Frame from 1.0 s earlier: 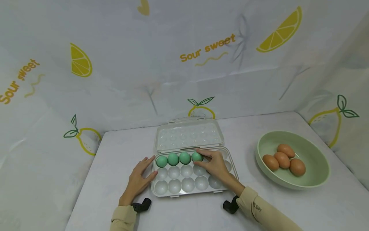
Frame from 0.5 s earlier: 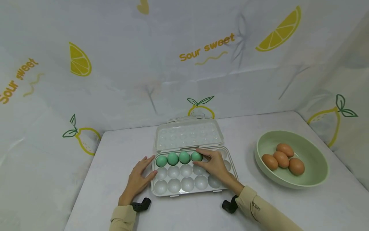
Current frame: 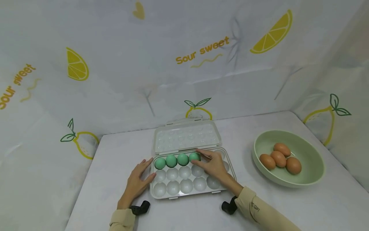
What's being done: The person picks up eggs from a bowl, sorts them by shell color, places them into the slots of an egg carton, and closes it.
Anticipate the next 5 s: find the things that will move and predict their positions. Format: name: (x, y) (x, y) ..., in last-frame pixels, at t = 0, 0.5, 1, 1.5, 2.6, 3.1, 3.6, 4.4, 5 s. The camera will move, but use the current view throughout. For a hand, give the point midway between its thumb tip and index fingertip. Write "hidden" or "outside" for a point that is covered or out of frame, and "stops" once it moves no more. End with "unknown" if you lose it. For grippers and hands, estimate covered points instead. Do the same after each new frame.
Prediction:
brown egg: (268, 162) (268, 162) (268, 162) (268, 162) (268, 162) (268, 162) (266, 160) (264, 152) (260, 145)
right hand: (198, 157) (205, 152) (228, 145) (256, 148) (274, 159) (270, 162) (267, 161) (266, 153) (263, 145)

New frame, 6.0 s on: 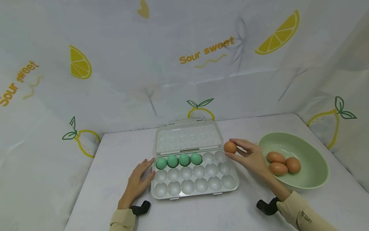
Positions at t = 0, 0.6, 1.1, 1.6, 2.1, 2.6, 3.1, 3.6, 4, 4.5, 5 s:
brown egg: (230, 148) (199, 154) (177, 163) (164, 171) (162, 175) stops
right hand: (233, 148) (201, 155) (179, 164) (164, 173) (163, 175) (162, 176) (164, 175) (169, 169) (180, 165) (208, 154) (240, 146)

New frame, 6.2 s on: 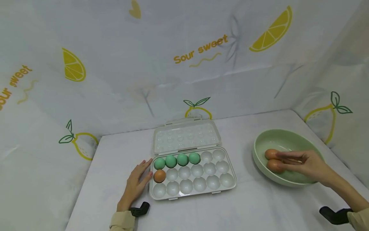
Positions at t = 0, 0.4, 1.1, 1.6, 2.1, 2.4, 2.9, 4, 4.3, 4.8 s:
brown egg: (275, 166) (274, 167) (269, 164) (266, 157) (259, 153) (247, 154) (229, 157) (195, 162) (184, 166) (173, 170)
right hand: (285, 161) (280, 167) (271, 166) (270, 158) (262, 154) (250, 155) (232, 158) (197, 164) (185, 168) (175, 172)

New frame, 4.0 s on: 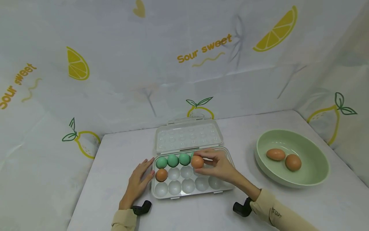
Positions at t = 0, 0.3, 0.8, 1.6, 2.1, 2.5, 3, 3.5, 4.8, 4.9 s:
brown egg: (197, 162) (186, 165) (175, 170) (174, 173) stops
right hand: (199, 164) (188, 167) (177, 171) (175, 174) (176, 175) (176, 174) (177, 172) (187, 167) (236, 155) (241, 154)

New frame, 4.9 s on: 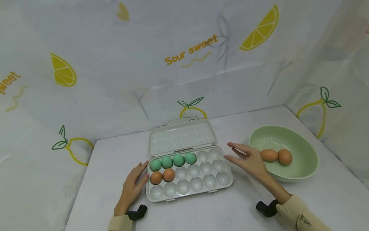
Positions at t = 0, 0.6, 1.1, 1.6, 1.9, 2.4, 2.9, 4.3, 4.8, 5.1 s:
brown egg: (269, 155) (269, 155) (269, 155) (269, 155) (269, 155) (264, 157) (260, 156) (243, 142) (221, 149) (208, 155)
right hand: (233, 152) (249, 149) (270, 151) (275, 153) (275, 156) (270, 160) (264, 159) (246, 143) (223, 150) (209, 156)

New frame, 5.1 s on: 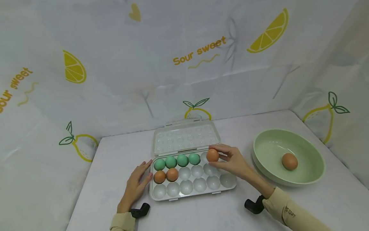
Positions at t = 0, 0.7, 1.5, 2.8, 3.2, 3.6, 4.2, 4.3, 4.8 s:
brown egg: (213, 156) (184, 172) stops
right hand: (214, 158) (185, 173) (184, 174) (185, 172) (192, 169) (204, 161) (228, 153) (234, 151) (254, 147)

